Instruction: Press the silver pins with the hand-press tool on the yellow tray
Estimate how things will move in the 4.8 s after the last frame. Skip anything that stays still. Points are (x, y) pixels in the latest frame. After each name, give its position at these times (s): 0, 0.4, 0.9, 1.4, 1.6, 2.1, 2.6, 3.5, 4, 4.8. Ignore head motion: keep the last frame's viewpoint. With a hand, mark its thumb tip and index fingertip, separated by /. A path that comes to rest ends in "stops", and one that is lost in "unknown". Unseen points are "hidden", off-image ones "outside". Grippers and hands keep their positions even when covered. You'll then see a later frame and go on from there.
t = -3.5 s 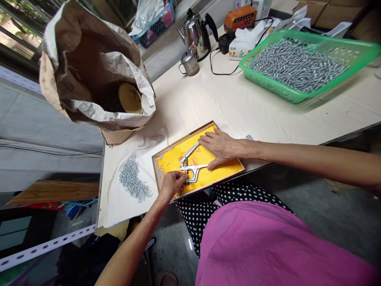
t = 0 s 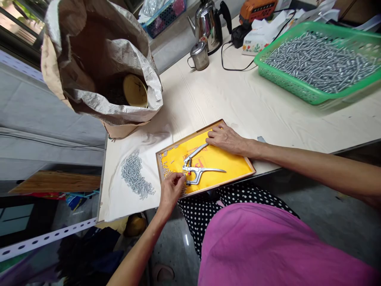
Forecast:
small silver pin: (185, 176) (188, 176) (189, 177) (190, 178) (191, 178) (192, 176) (193, 176) (196, 174) stops
left hand: (184, 176)/(185, 178) (192, 176)/(187, 181) (196, 182)/(186, 183) (194, 182)/(189, 185) (193, 180)/(190, 186) (192, 179)/(189, 187) (187, 178)/(187, 182) (202, 173)/(196, 180) (204, 175)/(196, 183) (198, 175)/(194, 178)
right hand: (210, 141)/(210, 143) (210, 142)/(210, 143) (211, 142)/(211, 145) (210, 143)/(210, 147) (210, 143)/(210, 146) (211, 155)/(210, 151) (215, 166)/(215, 169) (219, 160)/(217, 165) (218, 166)/(214, 162) (215, 164)/(213, 151)

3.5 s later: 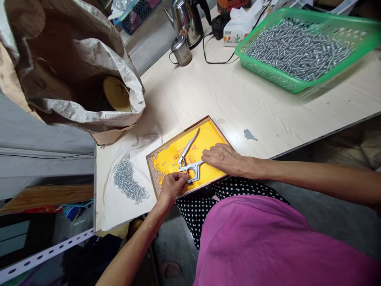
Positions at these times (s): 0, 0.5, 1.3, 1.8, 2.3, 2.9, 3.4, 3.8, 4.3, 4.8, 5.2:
silver hand-press pliers: (192, 165) (193, 166) (193, 166) (201, 161) (191, 158) (187, 171) stops
small silver pin: hidden hidden hidden hidden hidden hidden hidden (134, 172) (182, 177) (176, 178) (178, 180)
left hand: (193, 173)/(188, 180) (194, 175)/(188, 183) (190, 175)/(187, 178) (205, 162)/(201, 156) (202, 167)/(201, 162) (132, 174)/(134, 175) (133, 174)/(134, 174) (136, 172)/(139, 172) (180, 178)/(180, 179) (179, 178)/(176, 182) (183, 179)/(178, 185)
right hand: (209, 158)/(208, 163) (208, 164)/(204, 160) (205, 162)/(203, 150) (201, 163)/(201, 156) (201, 160)/(198, 151) (198, 142)/(198, 146) (198, 142)/(197, 146) stops

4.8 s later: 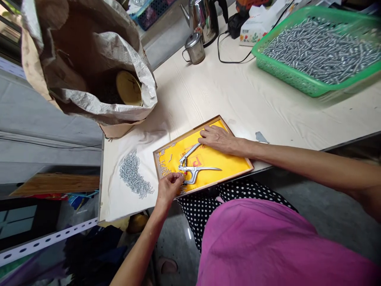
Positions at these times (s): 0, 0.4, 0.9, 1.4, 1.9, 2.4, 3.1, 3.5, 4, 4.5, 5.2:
silver hand-press pliers: (193, 168) (192, 168) (193, 170) (193, 173) (194, 172) (204, 156) (201, 154) (197, 162) stops
left hand: (186, 175)/(183, 179) (190, 176)/(183, 182) (191, 180)/(184, 186) (189, 183)/(183, 190) (189, 181)/(184, 190) (207, 159)/(202, 145) (209, 161)/(210, 159) (171, 159)/(174, 157) (137, 166)/(140, 166) (138, 166)/(139, 167) (182, 168)/(180, 170)
right hand: (203, 141)/(203, 143) (203, 142)/(203, 144) (203, 143)/(203, 145) (208, 176)/(200, 149) (212, 171)/(207, 159) (209, 160)/(205, 146) (209, 150)/(209, 143) (205, 137)/(207, 139) (203, 138)/(207, 140) (203, 137)/(207, 138) (204, 135)/(206, 137)

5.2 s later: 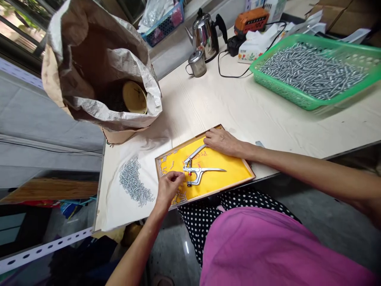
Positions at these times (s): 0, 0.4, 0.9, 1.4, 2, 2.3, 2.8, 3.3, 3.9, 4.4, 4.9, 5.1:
silver hand-press pliers: (197, 168) (197, 169) (197, 169) (197, 171) (205, 166) (208, 164) (197, 162) (196, 169) stops
small silver pin: hidden hidden hidden hidden hidden hidden hidden hidden hidden hidden (140, 172) (165, 170)
left hand: (184, 174)/(182, 177) (191, 176)/(189, 182) (195, 178)/(189, 182) (196, 179)/(188, 183) (210, 170)/(206, 153) (210, 164)/(206, 163) (214, 171)/(215, 171) (141, 165)/(142, 166) (138, 170)/(140, 168) (140, 169)/(143, 168) (142, 173)/(145, 173) (165, 170)/(165, 170)
right hand: (206, 143)/(208, 145) (207, 142)/(207, 145) (207, 145)/(208, 146) (215, 175)/(205, 152) (213, 170)/(207, 157) (211, 163)/(212, 160) (210, 147)/(212, 147) (208, 144)/(211, 145) stops

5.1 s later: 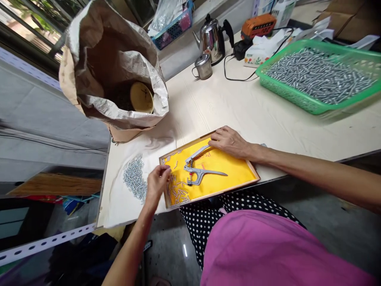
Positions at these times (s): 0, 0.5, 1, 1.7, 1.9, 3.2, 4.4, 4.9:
silver hand-press pliers: (199, 170) (198, 167) (201, 165) (210, 165) (211, 165) (212, 168) (220, 165) (206, 164)
small silver pin: (169, 168) (189, 173) (189, 172) (203, 173) (204, 173) (207, 177) hidden hidden
left hand: (169, 169)/(169, 169) (188, 176)/(190, 176) (190, 171)/(187, 171) (203, 175)/(203, 174) (206, 174)/(204, 176) (214, 177)/(206, 184) (224, 165)/(223, 164) (222, 177)/(224, 175)
right hand: (213, 143)/(213, 146) (217, 143)/(218, 146) (212, 158)/(215, 154) (226, 160)/(226, 164) (227, 161)/(226, 165) (223, 164)/(211, 142) (226, 161)/(225, 163) (218, 146)/(218, 149)

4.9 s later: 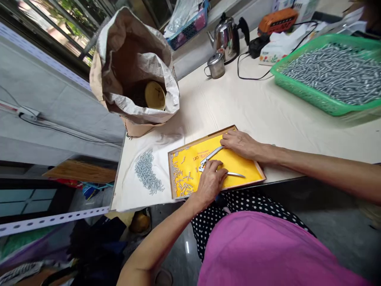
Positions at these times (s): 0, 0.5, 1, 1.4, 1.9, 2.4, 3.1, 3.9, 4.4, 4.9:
silver hand-press pliers: (212, 161) (207, 170) (217, 149) (215, 169) (213, 171) (213, 170) (211, 167) (212, 169) (212, 168) (219, 165)
left hand: (227, 174)/(229, 173) (182, 168)/(183, 168) (201, 178)/(203, 167) (153, 167)/(155, 165) (152, 161)/(153, 161) (154, 158)/(155, 159) (209, 175)/(204, 179) (216, 180)/(205, 184) (212, 179)/(204, 185) (223, 169)/(221, 155)
right hand: (225, 144)/(225, 147) (216, 144)/(218, 148) (239, 128)/(239, 128) (229, 145)/(230, 146) (223, 149)/(226, 150) (226, 174)/(227, 173) (224, 165)/(222, 169) (223, 170)/(215, 158) (222, 170)/(221, 156) (226, 168)/(227, 157)

